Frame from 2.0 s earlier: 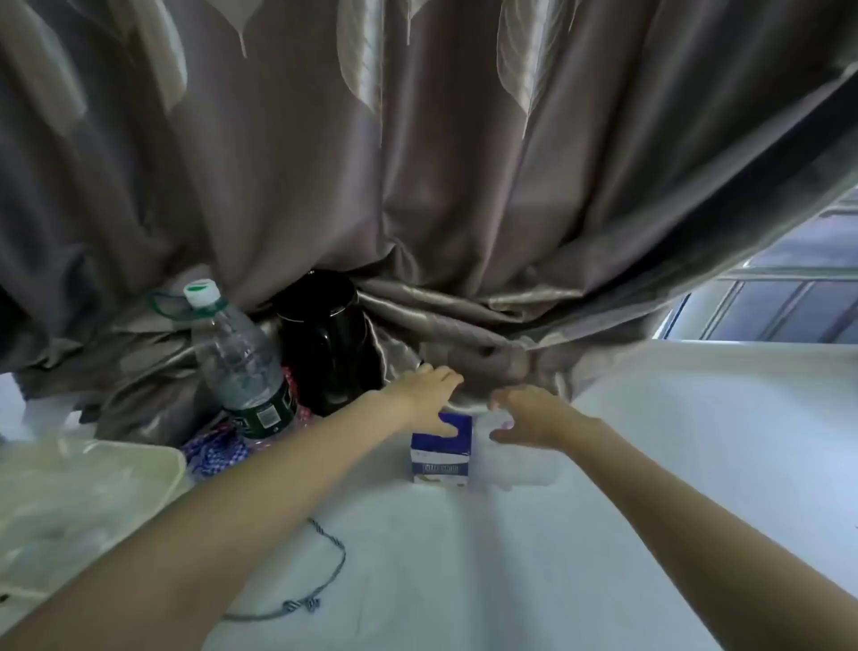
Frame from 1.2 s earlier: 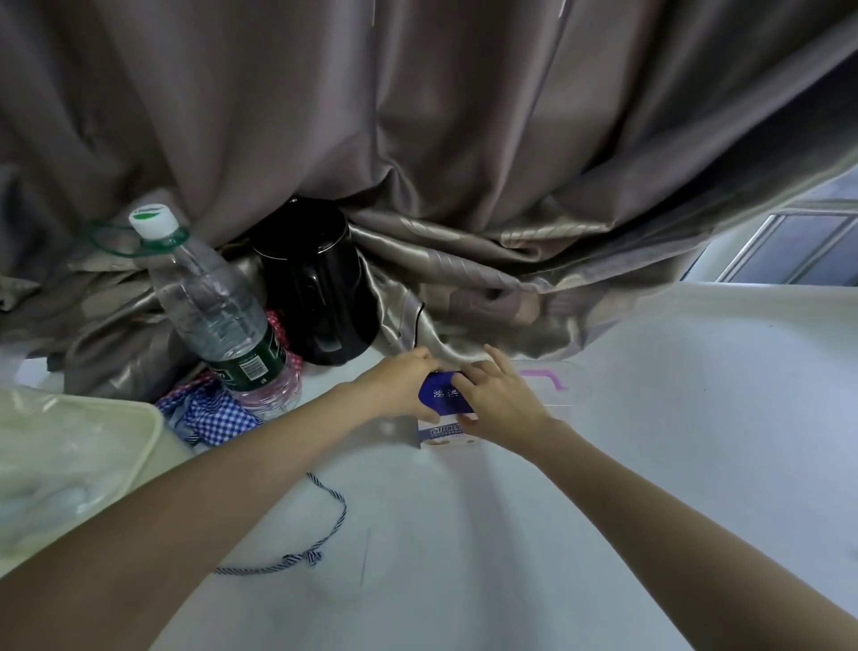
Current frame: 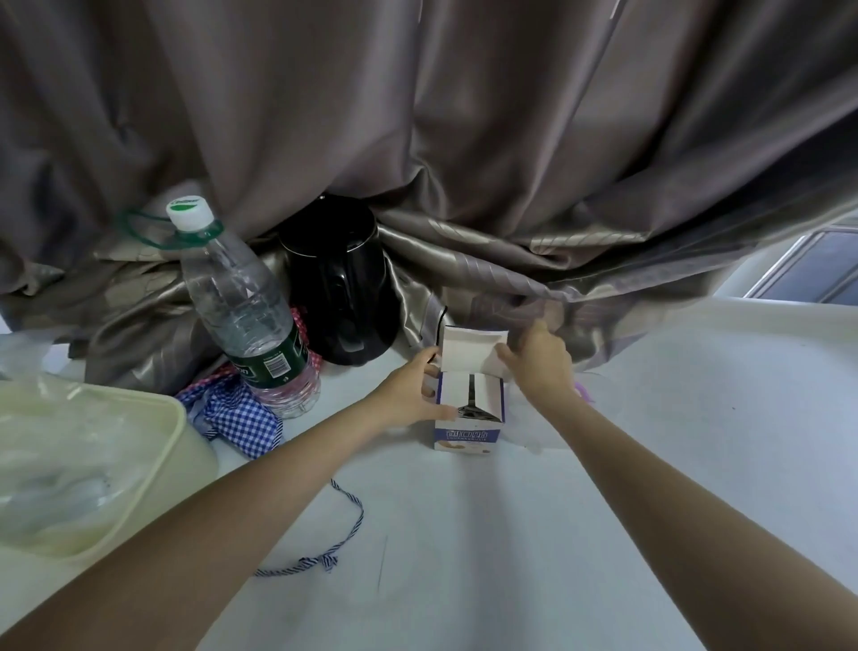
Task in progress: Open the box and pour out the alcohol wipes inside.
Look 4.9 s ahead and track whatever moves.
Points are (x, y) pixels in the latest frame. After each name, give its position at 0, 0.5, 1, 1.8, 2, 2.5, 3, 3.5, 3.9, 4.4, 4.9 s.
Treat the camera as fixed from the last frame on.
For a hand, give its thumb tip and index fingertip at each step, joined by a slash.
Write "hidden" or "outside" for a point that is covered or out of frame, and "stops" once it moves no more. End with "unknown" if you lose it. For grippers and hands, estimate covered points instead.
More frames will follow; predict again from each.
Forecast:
blue and white cardboard wipes box: (469, 409) (463, 399) (466, 401) (536, 409) (542, 411) (522, 401) (495, 364) (486, 364) (475, 357) (504, 376) (460, 352)
pile of blue and white alcohol wipe packets: hidden (462, 393) (462, 393) (526, 410) (526, 414) (521, 395) (544, 440) (509, 487) stops
left hand: (459, 417)/(443, 346) (425, 388)/(442, 353) (445, 414)/(442, 353) (522, 419)/(515, 358) (524, 421)/(528, 362) (517, 411)/(524, 350) (493, 385)/(485, 320) (475, 389)/(477, 321) (468, 386)/(474, 320) (458, 447)/(502, 372) (447, 379)/(473, 321)
right hand: (502, 342)/(520, 345) (465, 379)/(486, 348) (507, 373)/(484, 352) (542, 401)/(520, 388) (536, 408)/(520, 400) (551, 414)/(529, 403) (578, 431)/(583, 445) (550, 399)/(533, 365) (504, 357)/(489, 347) (489, 411)/(487, 402) (557, 408)/(543, 411)

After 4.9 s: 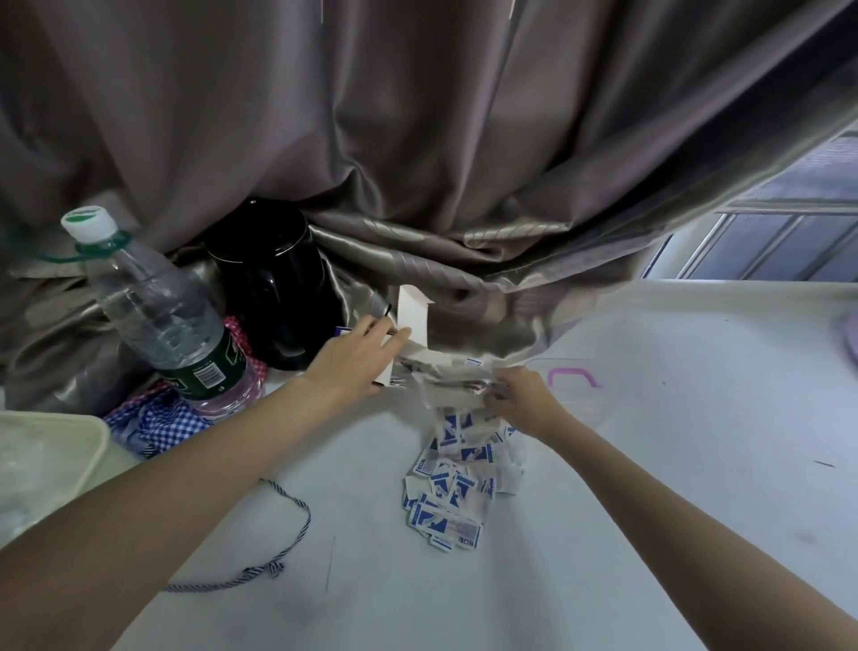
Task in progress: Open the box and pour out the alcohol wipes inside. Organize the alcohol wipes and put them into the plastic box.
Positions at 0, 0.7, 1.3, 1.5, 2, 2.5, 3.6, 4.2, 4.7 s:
blue and white cardboard wipes box: (395, 349) (443, 356) (398, 346) (403, 352) (387, 379) stops
left hand: (384, 376)/(406, 317) (408, 419)/(436, 332) (383, 379)/(376, 306) (391, 386)/(381, 314) (387, 400)/(368, 332) (513, 406)/(526, 348) (545, 413)/(523, 341) (456, 464)/(476, 428) (463, 440)/(481, 421)
right hand: (492, 396)/(479, 400) (414, 410)/(411, 385) (481, 404)/(443, 390) (449, 404)/(431, 369) (459, 405)/(442, 389) (576, 425)/(556, 351) (599, 394)/(599, 362) (492, 453)/(489, 434) (525, 462)/(534, 456)

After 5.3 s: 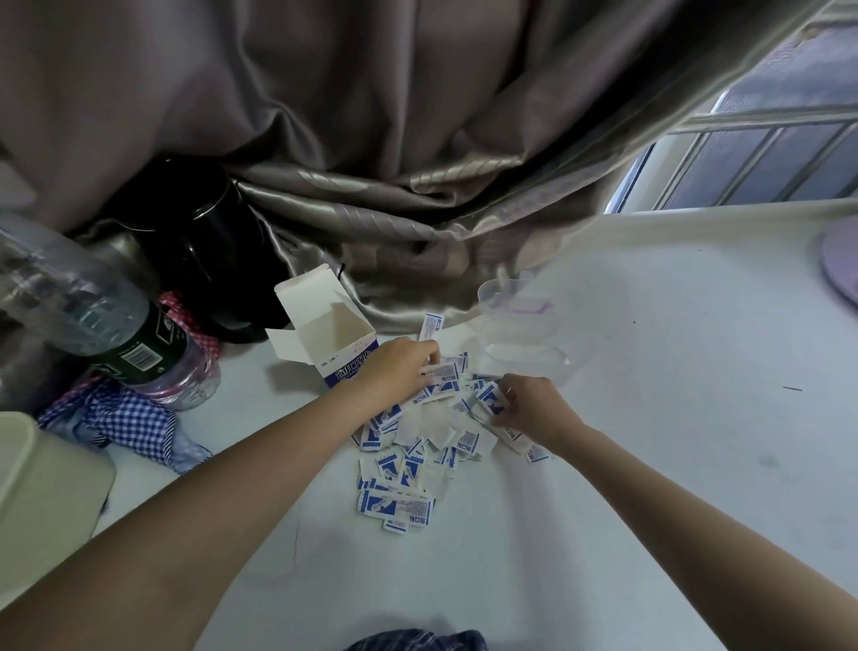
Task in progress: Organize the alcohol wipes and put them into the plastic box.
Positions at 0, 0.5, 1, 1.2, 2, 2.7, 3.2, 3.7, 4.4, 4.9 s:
stack of alcohol wipe packets: (463, 389) (457, 386) (453, 399) (446, 406) (476, 391) (475, 372) (446, 394) (431, 415) (463, 390) (456, 402)
left hand: (435, 373)/(433, 361) (449, 369)/(449, 368) (423, 417)/(424, 387) (422, 423)/(417, 408) (464, 397)/(451, 399) (423, 366)/(420, 363) (404, 411)/(408, 403) (381, 430)/(399, 402) (453, 388)/(442, 390) (433, 418)/(428, 401)
right hand: (498, 420)/(510, 410) (490, 372)/(494, 393) (493, 380)/(478, 370) (482, 386)/(479, 387) (484, 364)/(495, 380) (500, 370)/(511, 380) (452, 398)/(449, 374) (442, 435)/(400, 428) (479, 381)/(485, 388) (476, 390)/(474, 378)

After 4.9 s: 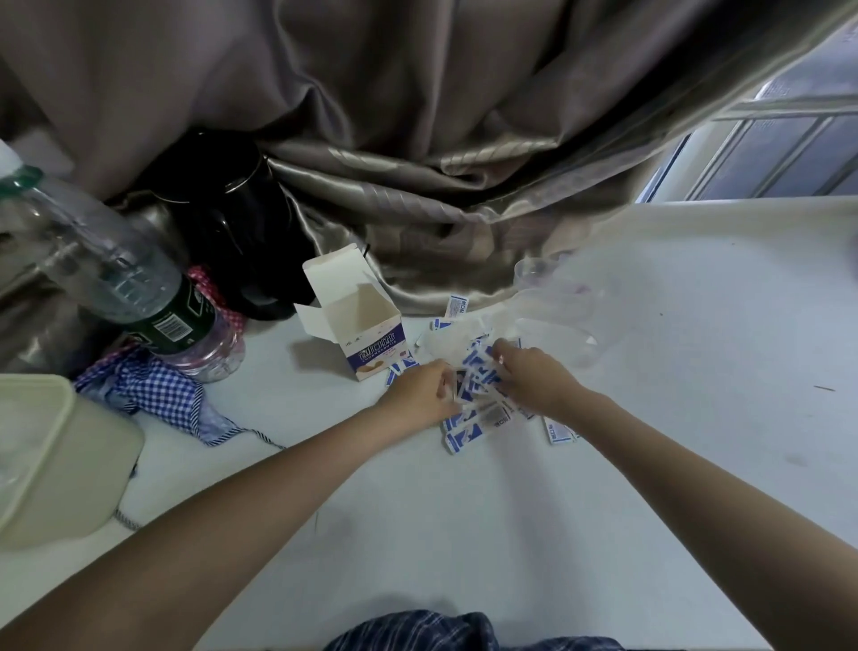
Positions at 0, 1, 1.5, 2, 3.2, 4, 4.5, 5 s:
stack of alcohol wipe packets: (479, 387) (484, 400) (486, 400) (498, 425) (523, 417) (566, 330) (582, 332) (590, 340)
left hand: (456, 401)/(450, 384) (469, 400)/(451, 409) (470, 404)/(464, 410) (480, 428)/(471, 420) (502, 407)/(506, 401) (532, 311)/(532, 316) (591, 345)/(570, 330) (572, 340)/(560, 333)
right hand: (500, 375)/(498, 363) (504, 404)/(512, 413) (506, 403)/(509, 406) (517, 431)/(515, 408) (556, 417)/(550, 421) (582, 325)/(584, 334) (581, 331)/(604, 332) (603, 318)/(612, 325)

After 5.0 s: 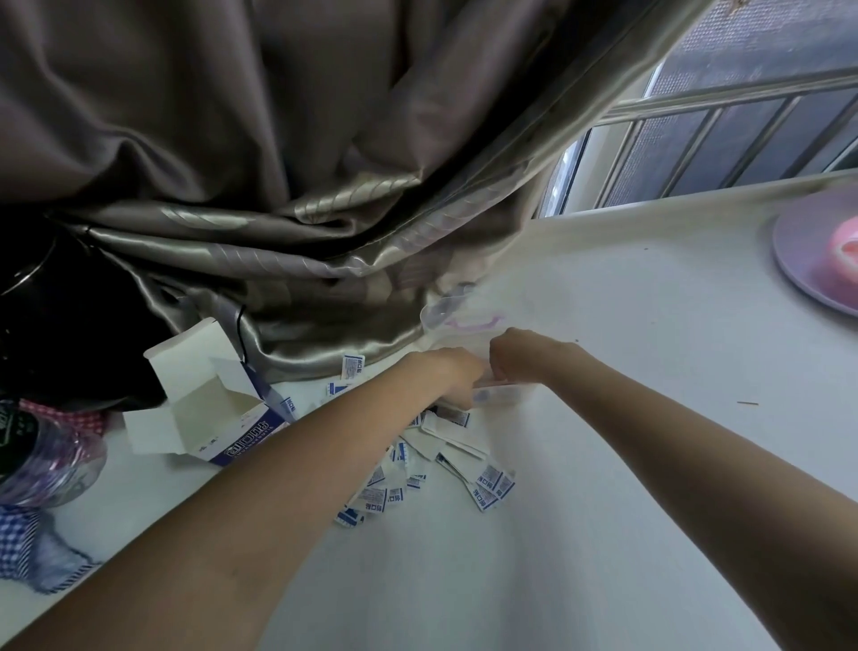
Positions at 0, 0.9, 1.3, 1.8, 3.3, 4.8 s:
stack of alcohol wipe packets: hidden (424, 427) (447, 436) (432, 448) (436, 456) (475, 471)
left hand: (474, 394)/(460, 388) (412, 419)/(426, 398) (438, 441)/(444, 411) (409, 443)/(415, 425) (394, 434)/(396, 448) (446, 473)/(454, 444)
right hand: (510, 359)/(515, 371) (444, 443)/(442, 419) (458, 440)/(462, 446) (451, 425)/(474, 445) (461, 444)/(466, 455) (509, 459)/(499, 445)

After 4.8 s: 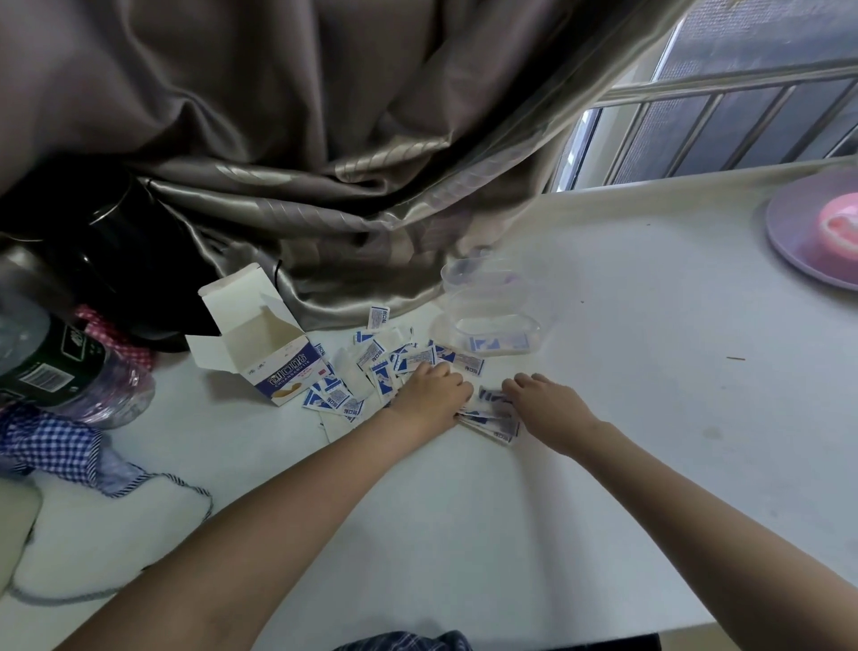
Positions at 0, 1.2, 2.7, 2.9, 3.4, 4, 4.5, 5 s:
stack of alcohol wipe packets: (488, 408) (497, 384) (504, 389) (508, 387) (502, 383) (496, 388) (512, 354) (499, 290)
left hand: (462, 408)/(469, 385) (484, 403)/(477, 372) (491, 400)/(483, 384) (492, 390)/(486, 382) (478, 379)/(477, 373) (470, 377)/(472, 382) (493, 352)/(479, 358) (467, 289)/(464, 289)
right hand: (519, 397)/(509, 387) (514, 378)/(508, 376) (517, 394)/(529, 369) (528, 396)/(529, 386) (536, 377)/(525, 378) (526, 384)/(521, 385) (543, 356)/(537, 362) (535, 283)/(534, 269)

